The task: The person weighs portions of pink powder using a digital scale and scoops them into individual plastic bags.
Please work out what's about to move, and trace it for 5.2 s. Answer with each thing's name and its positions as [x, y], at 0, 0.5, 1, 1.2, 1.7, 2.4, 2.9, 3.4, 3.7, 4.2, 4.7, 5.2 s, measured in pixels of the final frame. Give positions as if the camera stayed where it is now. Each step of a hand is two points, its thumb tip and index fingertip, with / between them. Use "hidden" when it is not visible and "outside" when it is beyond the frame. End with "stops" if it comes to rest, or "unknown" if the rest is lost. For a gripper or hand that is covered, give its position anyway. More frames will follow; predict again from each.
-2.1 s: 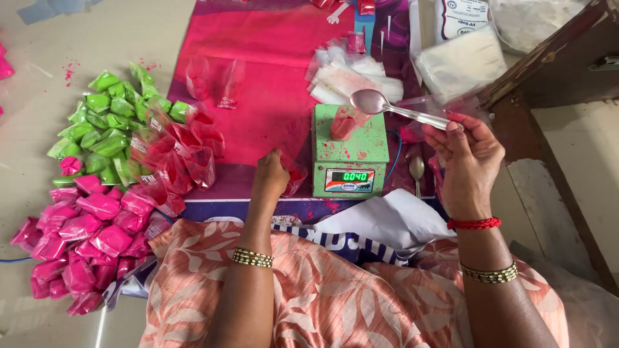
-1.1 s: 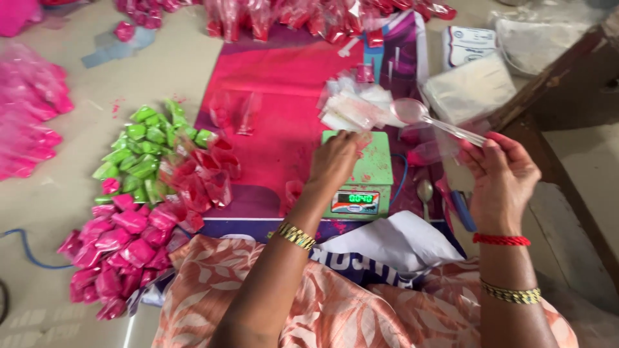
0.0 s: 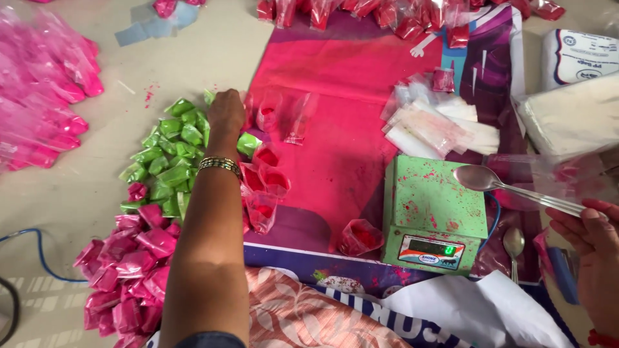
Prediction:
metal spoon: [513, 189] [515, 189] [521, 187] [528, 189] [491, 278] outside outside [448, 340] [441, 334] [447, 336] [510, 325] [584, 325]
clear bag of pink powder: [275, 125] [230, 120] stops
clear bag of pink powder: [300, 120] [300, 120] [313, 118] [327, 119] [404, 214] outside [375, 334] [304, 256] [302, 246] [308, 252] [345, 216] [430, 213]
left hand: [244, 101]/[236, 100] [310, 120]/[291, 110] [309, 141]/[296, 133] [330, 143]/[323, 137] [384, 223]/[380, 203] [405, 337]/[399, 287] [353, 307]/[356, 310] [297, 238]/[294, 231] [295, 228]/[296, 225] [304, 238]/[304, 244] [340, 195]/[341, 204] [423, 193]/[422, 200]
right hand: [593, 218]/[587, 217] [604, 216]/[600, 216] [602, 213]/[595, 205] [614, 221]/[607, 211] [538, 276]/[556, 240] [448, 336]/[447, 328] outside/[407, 308] [452, 322]/[442, 289] [451, 313]/[437, 282] [459, 315]/[448, 283] [524, 313]/[519, 278] [600, 316]/[605, 275]

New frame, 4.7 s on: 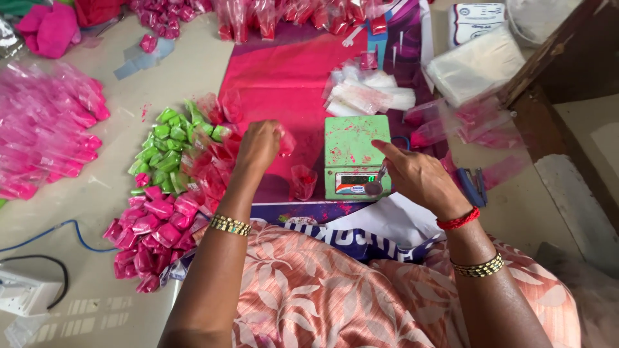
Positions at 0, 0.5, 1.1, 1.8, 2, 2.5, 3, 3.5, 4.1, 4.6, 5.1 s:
metal spoon: [381, 174] [413, 157] [412, 164] [423, 153] [389, 121] [354, 125] [363, 137] [369, 141] [368, 139] [375, 133] [332, 156]
clear bag of pink powder: [285, 142] [354, 136] [346, 133] [346, 133] [346, 133] [346, 133] [349, 141] [347, 141] [343, 139] [341, 140] [332, 135]
left hand: [281, 130]/[285, 138] [347, 123]/[350, 130] [294, 180]/[294, 171] [280, 202]/[282, 200] [288, 204]/[289, 203] [292, 204]/[294, 203] [348, 164]/[329, 136] [354, 156]/[333, 131] [350, 152]/[330, 131] [338, 158]/[317, 133] [284, 171]/[272, 165]
right hand: [388, 164]/[379, 141] [421, 149]/[415, 121] [424, 149]/[422, 125] [467, 159]/[467, 152] [432, 124]/[433, 114] [375, 126]/[371, 115] [378, 152]/[377, 139] [390, 145]/[391, 137] [405, 142]/[402, 141] [418, 138]/[413, 139] [374, 159]/[371, 158]

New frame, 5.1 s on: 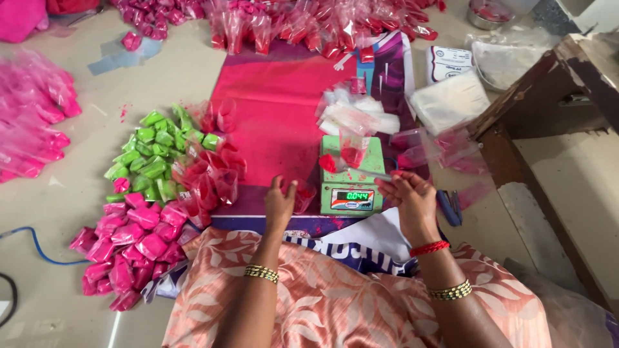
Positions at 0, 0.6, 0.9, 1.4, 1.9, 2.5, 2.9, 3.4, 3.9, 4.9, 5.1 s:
metal spoon: [356, 170] [323, 191] [314, 202] [397, 165] [407, 139] [366, 142] [372, 146] [374, 149] [385, 152] [389, 142] [366, 158]
left hand: [295, 182]/[282, 176] [295, 189]/[293, 178] [296, 188]/[293, 176] [300, 184]/[296, 176] [307, 185]/[302, 173] [319, 188]/[319, 179] [339, 179]/[333, 166] [340, 165]/[343, 155] [340, 169]/[338, 152] [287, 191]/[284, 179] [288, 189]/[285, 179]
right hand: [398, 175]/[394, 175] [351, 195]/[349, 192] [333, 214]/[324, 208] [437, 184]/[436, 181] [446, 153]/[443, 147] [379, 140]/[377, 130] [392, 140]/[392, 136] [395, 145]/[395, 138] [421, 146]/[417, 145] [438, 149]/[436, 150] [412, 164]/[409, 164]

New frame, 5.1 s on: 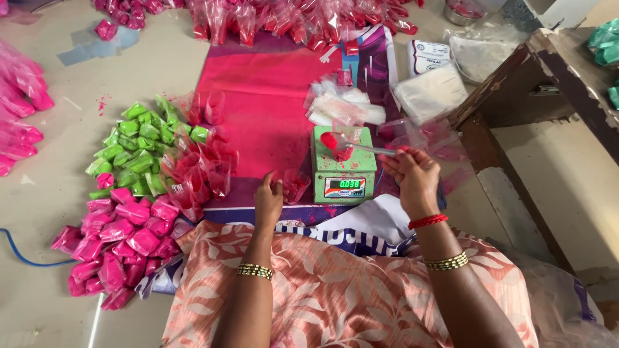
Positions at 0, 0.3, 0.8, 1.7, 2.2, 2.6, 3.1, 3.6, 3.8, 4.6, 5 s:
metal spoon: [358, 147] [335, 172] [317, 178] [319, 181] [324, 179] [360, 148] [376, 126] [391, 123] [401, 138] [317, 177] [313, 180]
left hand: [280, 181]/[276, 171] [284, 181]/[279, 174] [285, 182]/[281, 174] [288, 191]/[285, 189] [289, 189]/[285, 188] [289, 191]/[288, 189] [290, 193]/[287, 190] [287, 194]/[285, 190] [289, 194]/[285, 188] [292, 200]/[292, 194] [295, 200]/[294, 193]
right hand: [402, 151]/[399, 151] [370, 173]/[368, 172] [348, 181]/[347, 180] [342, 182]/[344, 182] [356, 180]/[353, 180] [401, 158]/[400, 158] [407, 134]/[408, 130] [429, 134]/[429, 132] [443, 156]/[443, 153] [337, 178]/[333, 172] [332, 179]/[330, 173]

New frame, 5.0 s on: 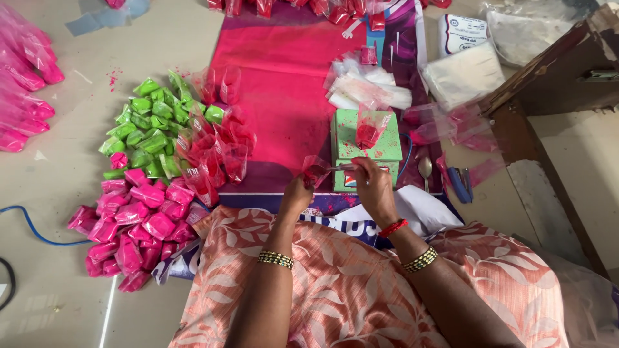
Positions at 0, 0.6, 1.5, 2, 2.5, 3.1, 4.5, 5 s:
metal spoon: [336, 168] [355, 159] [413, 104] [403, 108] [412, 105] [378, 146] [470, 146] [436, 109]
left hand: [313, 187]/[312, 179] [310, 183]/[305, 176] [311, 184]/[304, 173] [310, 183]/[307, 175] [310, 182]/[305, 175] [310, 185]/[308, 179] [332, 177]/[332, 168] [330, 175]/[332, 167]
right hand: [356, 168]/[355, 161] [393, 162]/[390, 160] [454, 108]/[453, 106] [433, 123]/[424, 116] [461, 120]/[457, 117] [414, 164]/[412, 158] [507, 176]/[506, 171] [476, 116]/[479, 107]

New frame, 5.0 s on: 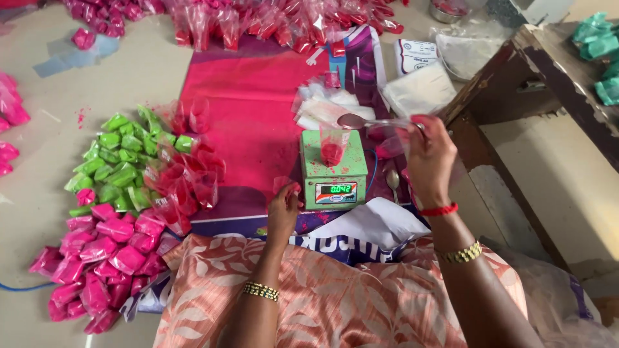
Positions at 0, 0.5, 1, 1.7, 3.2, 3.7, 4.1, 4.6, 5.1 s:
metal spoon: [377, 123] [343, 113] [339, 120] [336, 128] [353, 131] [303, 184] [363, 157] [399, 144] [389, 147]
clear bag of pink powder: [333, 146] [333, 146] [333, 146] [333, 146] [333, 146] [333, 146] [333, 146] [327, 143] [198, 114]
left hand: [296, 192]/[297, 184] [294, 188]/[297, 180] [297, 190]/[299, 182] [297, 189]/[300, 182] [266, 185]/[266, 175] [260, 186]/[259, 178] [276, 177]/[276, 169] [326, 136]/[326, 142] [220, 104]/[224, 109]
right hand: [411, 126]/[414, 119] [368, 98]/[361, 90] [355, 105]/[348, 97] [353, 111]/[350, 102] [393, 123]/[392, 120] [325, 188]/[324, 185] [406, 166]/[408, 160] [436, 160]/[439, 157] [430, 158]/[431, 157]

